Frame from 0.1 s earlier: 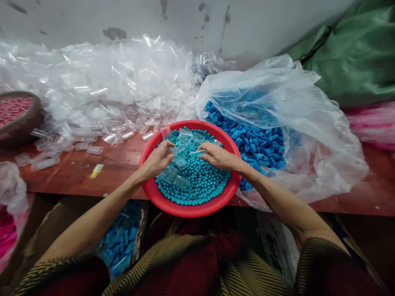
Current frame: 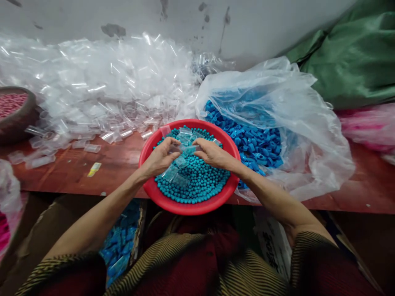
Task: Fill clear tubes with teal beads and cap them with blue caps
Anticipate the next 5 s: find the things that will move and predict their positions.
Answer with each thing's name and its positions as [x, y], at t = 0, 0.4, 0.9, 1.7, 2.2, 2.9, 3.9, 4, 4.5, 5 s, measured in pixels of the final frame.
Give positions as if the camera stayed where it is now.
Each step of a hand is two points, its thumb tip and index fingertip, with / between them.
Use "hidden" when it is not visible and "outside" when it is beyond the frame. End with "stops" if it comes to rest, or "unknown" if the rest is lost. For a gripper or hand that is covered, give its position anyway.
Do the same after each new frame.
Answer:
clear plastic tube: [177, 150] [181, 160] [160, 166] [154, 169] [151, 170] [186, 186] [186, 176] [187, 176] [191, 172] hidden
left hand: [179, 154]/[180, 147] [185, 165]/[185, 155] [170, 175]/[168, 164] [177, 189]/[185, 173] [164, 176]/[158, 161] [187, 196]/[194, 177] [183, 184]/[188, 169] [184, 184]/[189, 169] [190, 184]/[193, 168] unknown
right hand: [196, 152]/[193, 148] [189, 157]/[179, 155] [186, 180]/[186, 174] [187, 174]/[180, 174] [172, 173]/[168, 172] [196, 181]/[191, 179] [195, 166]/[191, 168] [197, 167]/[191, 169] [200, 165]/[192, 164] [199, 161]/[193, 156]

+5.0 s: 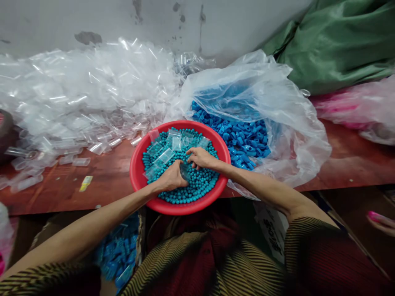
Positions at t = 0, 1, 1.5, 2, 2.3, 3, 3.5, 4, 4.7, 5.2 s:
right hand: [190, 161]/[184, 157] [196, 150]/[193, 148] [186, 138]/[183, 141] [176, 152]/[177, 149] [174, 157]/[173, 154] [224, 125]/[227, 120] [232, 129]/[231, 128] [208, 133]/[208, 130] [222, 146]/[217, 148] [202, 162]/[204, 165]

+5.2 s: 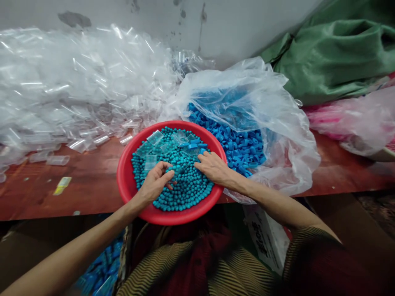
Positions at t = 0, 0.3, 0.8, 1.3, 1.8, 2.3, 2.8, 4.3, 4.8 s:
clear plastic tube: [171, 174] [172, 178] [173, 177] [176, 178] [175, 177] [173, 179] [175, 178] [146, 179] [113, 173]
blue plastic cap: hidden hidden [188, 164] [183, 170] [179, 168] [173, 172] [176, 171] [144, 165] [113, 165]
left hand: [178, 171]/[172, 168] [181, 174]/[175, 173] [180, 174]/[175, 173] [181, 176]/[176, 174] [179, 177]/[178, 163] [175, 174]/[176, 166] [177, 176]/[176, 163] [146, 170]/[144, 161] [157, 173]/[158, 168]
right hand: [198, 166]/[199, 169] [190, 164]/[189, 162] [192, 169]/[181, 163] [183, 175]/[178, 167] [184, 171]/[180, 170] [180, 177]/[175, 177] [180, 170]/[176, 156] [184, 182]/[180, 157] [189, 169]/[188, 168]

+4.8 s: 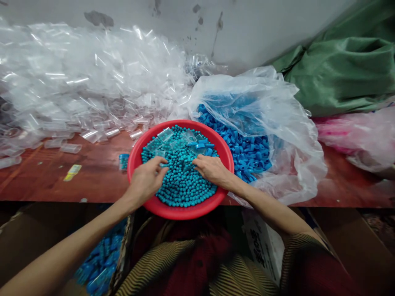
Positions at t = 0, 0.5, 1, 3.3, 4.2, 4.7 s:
clear plastic tube: hidden [185, 169] [183, 169] [186, 177] [185, 176] [181, 172]
left hand: [166, 167]/[166, 163] [189, 170]/[186, 167] [187, 169]/[184, 169] [191, 174]/[191, 165] [193, 173]/[190, 165] [194, 171]/[190, 163]
right hand: [196, 167]/[194, 166] [209, 159]/[207, 162] [200, 168]/[205, 166] unknown

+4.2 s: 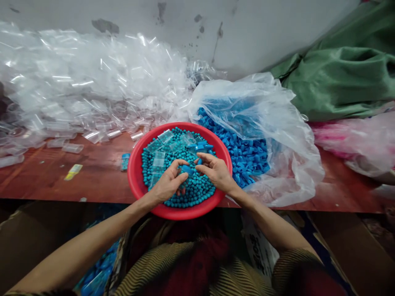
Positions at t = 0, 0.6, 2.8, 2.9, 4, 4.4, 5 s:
clear plastic tube: [183, 177] [178, 173] hidden hidden [109, 164] stops
blue plastic cap: [186, 169] hidden hidden hidden [108, 157] stops
right hand: [195, 167]/[192, 154] [175, 191]/[179, 156] [180, 165]/[182, 165] [180, 168]/[182, 164] [198, 145]/[197, 146] [186, 158]/[187, 156] [191, 164]/[188, 166]

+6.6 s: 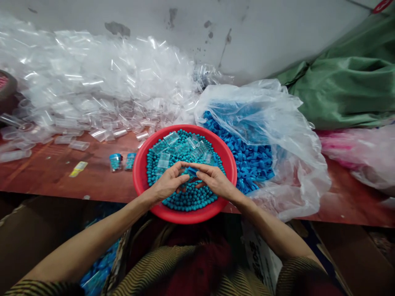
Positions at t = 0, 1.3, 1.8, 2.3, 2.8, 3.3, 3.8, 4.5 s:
clear plastic tube: [186, 178] [185, 176] [185, 170] [185, 173] [186, 173] [170, 175] [112, 172] [116, 172]
blue plastic cap: [191, 171] [186, 170] [187, 163] [184, 166] [187, 164] [170, 167] [113, 165] [120, 164]
left hand: [194, 176]/[192, 168] [191, 173]/[191, 165] [192, 169]/[189, 157] [193, 170]/[192, 163] [192, 168]/[190, 160] [178, 168]/[175, 164] [117, 166]/[111, 154] [176, 167]/[180, 163]
right hand: [195, 175]/[186, 166] [193, 174]/[190, 178] [194, 163]/[193, 147] [178, 187]/[182, 155] [178, 190]/[185, 149] [166, 192]/[170, 163] [194, 173]/[192, 173] [189, 163]/[187, 164]

